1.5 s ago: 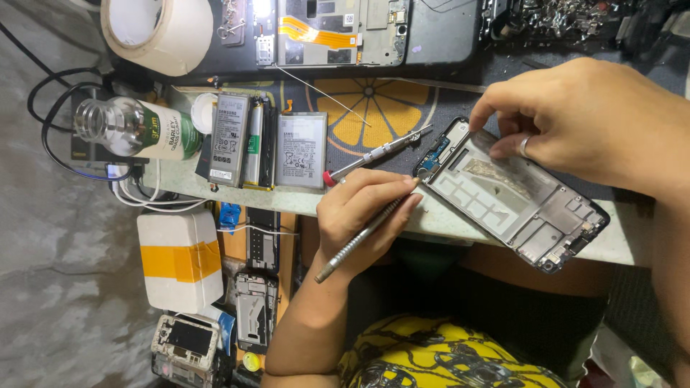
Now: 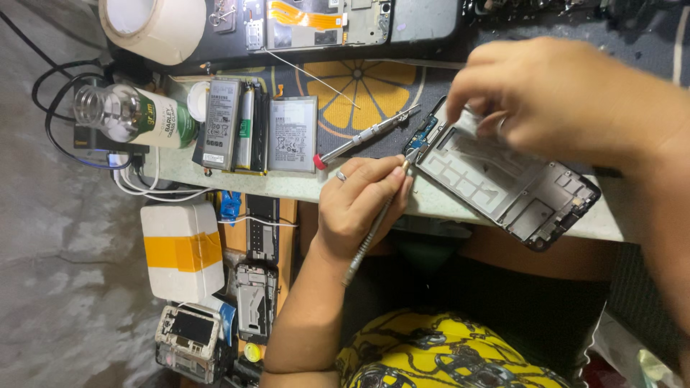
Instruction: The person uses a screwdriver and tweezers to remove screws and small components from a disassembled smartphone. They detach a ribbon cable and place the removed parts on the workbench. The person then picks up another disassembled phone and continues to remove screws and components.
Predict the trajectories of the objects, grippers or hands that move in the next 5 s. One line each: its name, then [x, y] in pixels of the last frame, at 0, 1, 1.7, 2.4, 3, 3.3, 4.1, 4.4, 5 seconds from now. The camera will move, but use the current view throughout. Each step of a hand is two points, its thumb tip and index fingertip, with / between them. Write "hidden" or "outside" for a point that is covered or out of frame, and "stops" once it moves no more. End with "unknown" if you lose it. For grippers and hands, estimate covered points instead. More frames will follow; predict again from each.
gray smartphone midframe: [502, 175] [500, 182] [497, 186] [497, 185] [490, 182] [543, 105] [529, 110] [484, 90] [435, 130]
silver craft knife: [375, 226] [381, 223] [368, 225] [364, 212] [359, 211] [362, 207] [364, 210] [369, 203] [381, 162]
red-capped precision screwdriver: [364, 136] [364, 136] [364, 136] [364, 136] [364, 136] [364, 136] [364, 136] [364, 136] [382, 125]
left hand: [408, 171]/[402, 168] [411, 167]/[405, 166] [405, 172]/[394, 171] [393, 164]/[383, 158] [388, 163]/[373, 156] [390, 159]/[375, 155] [388, 156]/[379, 147] [388, 156]/[384, 137] [366, 146]/[368, 123]
right hand: [488, 126]/[455, 115] [434, 143]/[430, 139] [439, 135]/[433, 122] [450, 157]/[432, 149] [442, 178]/[433, 122] [486, 62]/[473, 52] [491, 49]/[476, 36] [496, 87]/[481, 40] [457, 154]/[418, 125]

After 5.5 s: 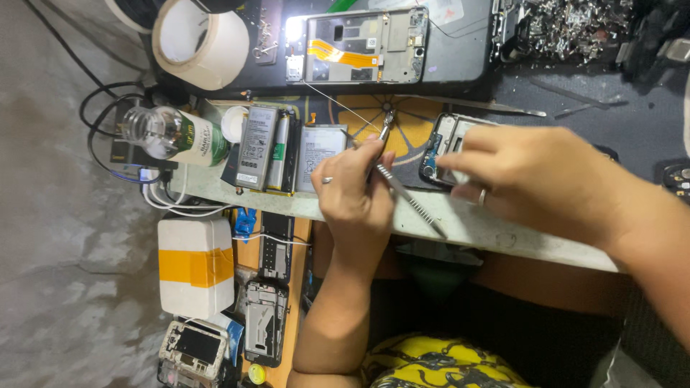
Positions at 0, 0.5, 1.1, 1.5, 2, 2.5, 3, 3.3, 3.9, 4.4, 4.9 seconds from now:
gray smartphone midframe: [480, 145] [496, 181] [507, 178] [504, 168] [489, 160] [480, 159] [496, 185] [506, 199] [513, 207] [500, 215] [500, 217]
silver craft knife: [397, 186] [369, 230] [397, 231] [376, 223] [384, 219] [373, 204] [369, 215] [373, 221] [385, 238] [386, 233] [392, 223]
left hand: [387, 159]/[376, 146] [414, 188]/[402, 173] [435, 190]/[425, 182] [426, 194]/[420, 183] [430, 185]/[420, 178] [423, 181]/[418, 175] [404, 186]/[398, 172] [411, 189]/[403, 175] [431, 203]/[423, 193] [428, 200]/[418, 190] [429, 196]/[424, 184]
right hand: [464, 194]/[449, 165] [477, 161]/[462, 145] [492, 134]/[495, 125] [501, 128]/[490, 118] [502, 129]/[492, 115] [497, 131]/[496, 122] [492, 142]/[485, 122] [500, 145]/[473, 142] [493, 149]/[489, 141] [490, 153]/[487, 143] [490, 157]/[488, 149]

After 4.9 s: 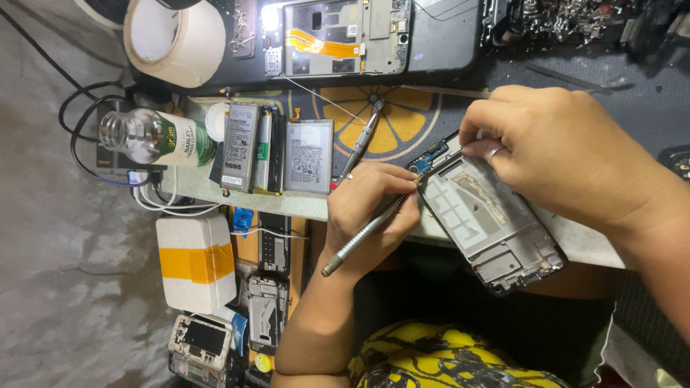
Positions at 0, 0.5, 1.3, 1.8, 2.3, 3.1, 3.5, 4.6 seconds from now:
silver craft knife: [374, 224] [422, 253] [420, 252] [419, 253] [419, 253] [427, 256] [424, 255] [449, 249]
left hand: [413, 194]/[406, 183] [425, 212]/[423, 198] [424, 212]/[422, 200] [424, 208]/[422, 200] [426, 205]/[422, 195] [427, 209]/[425, 196] [426, 211]/[424, 198] [440, 204]/[432, 188]
right hand: [476, 150]/[475, 141] [480, 145]/[476, 141] [460, 152]/[452, 144] [456, 148]/[452, 138] [451, 156]/[434, 136] [447, 152]/[445, 137] [452, 151]/[447, 134] [433, 159]/[442, 137]

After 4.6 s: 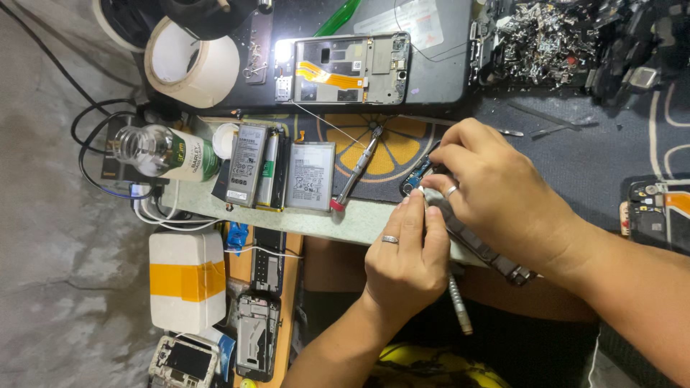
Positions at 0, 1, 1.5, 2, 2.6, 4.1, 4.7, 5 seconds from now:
gray smartphone midframe: [474, 232] [463, 228] [439, 240] [431, 242] [430, 243] [441, 225] [433, 238] [436, 238]
silver craft knife: [444, 264] [440, 266] [406, 262] [382, 250] [397, 275] [428, 266] [408, 270] [414, 270]
left hand: [436, 222]/[429, 207] [427, 219]/[422, 210] [411, 224]/[411, 207] [407, 208]/[403, 202] [415, 221]/[414, 213] [432, 207]/[419, 212] [419, 217]/[413, 215] [422, 213]/[414, 215]
right hand: [430, 181]/[438, 162] [428, 167]/[437, 157] [444, 177]/[441, 159] [456, 186]/[445, 172] [458, 182]/[466, 186] [456, 191]/[465, 186] [445, 185]/[456, 173] [442, 184]/[453, 168]

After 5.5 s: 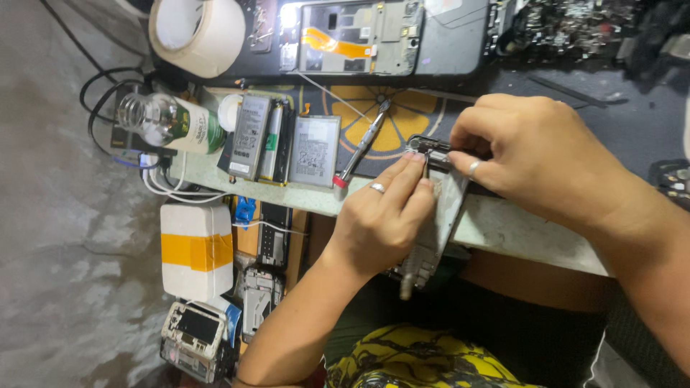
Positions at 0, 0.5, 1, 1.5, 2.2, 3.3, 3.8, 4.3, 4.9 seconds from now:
gray smartphone midframe: [438, 216] [427, 209] [451, 181] stops
silver craft knife: [415, 242] [359, 194] [386, 181] [375, 176] [388, 171] [389, 177] [390, 165] [382, 165] [384, 165]
small blue circuit board: [430, 145] [433, 140] [437, 134] [447, 132] [456, 129] [459, 111] [456, 131] [450, 122] [444, 128]
thin white antenna cable: hidden hidden hidden hidden [448, 155] hidden [468, 150] [469, 150] [456, 149]
left hand: [424, 191]/[422, 182] [390, 152]/[382, 142] [412, 150]/[409, 145] [423, 149]/[406, 142] [430, 152]/[423, 140] [432, 157]/[414, 159] [442, 153]/[416, 143] [436, 150]/[410, 145] [428, 144]/[411, 141]
right hand: [456, 160]/[463, 143] [457, 153]/[462, 136] [455, 156]/[458, 117] [484, 124]/[462, 100] [475, 133]/[466, 119] [471, 117]/[467, 112] [467, 119]/[447, 112] [486, 96]/[457, 88] [470, 122]/[454, 114]

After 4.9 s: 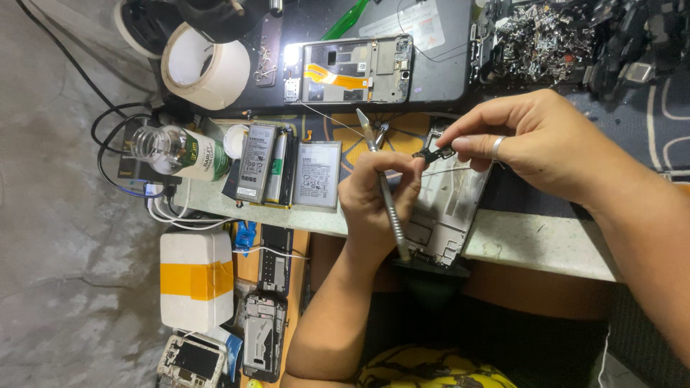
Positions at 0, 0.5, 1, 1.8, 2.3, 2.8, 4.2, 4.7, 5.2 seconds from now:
silver craft knife: [384, 186] [384, 182] [389, 181] [397, 174] [422, 183] outside [404, 281] [403, 281] [395, 285]
small blue circuit board: [434, 153] [441, 152] [447, 146] [455, 141] [466, 119] [472, 118] hidden hidden hidden
thin white antenna cable: [447, 170] [455, 169] [447, 164] [447, 159] [467, 175] [464, 187] [443, 198] [439, 186] [498, 120]
left hand: [422, 167]/[407, 165] [430, 164]/[407, 154] [429, 159]/[413, 154] [436, 155]/[421, 147] [421, 115]/[428, 107] [426, 10]/[407, 15] [444, 274]/[417, 268] [444, 275]/[413, 269] [412, 268]/[412, 264]
right hand: [458, 146]/[443, 140] [467, 141]/[449, 135] [469, 133]/[450, 138] [468, 130]/[449, 139] [481, 114]/[470, 124] [478, 117]/[486, 119] [488, 185]/[486, 185] [478, 180]/[478, 173] [526, 120]/[543, 121]

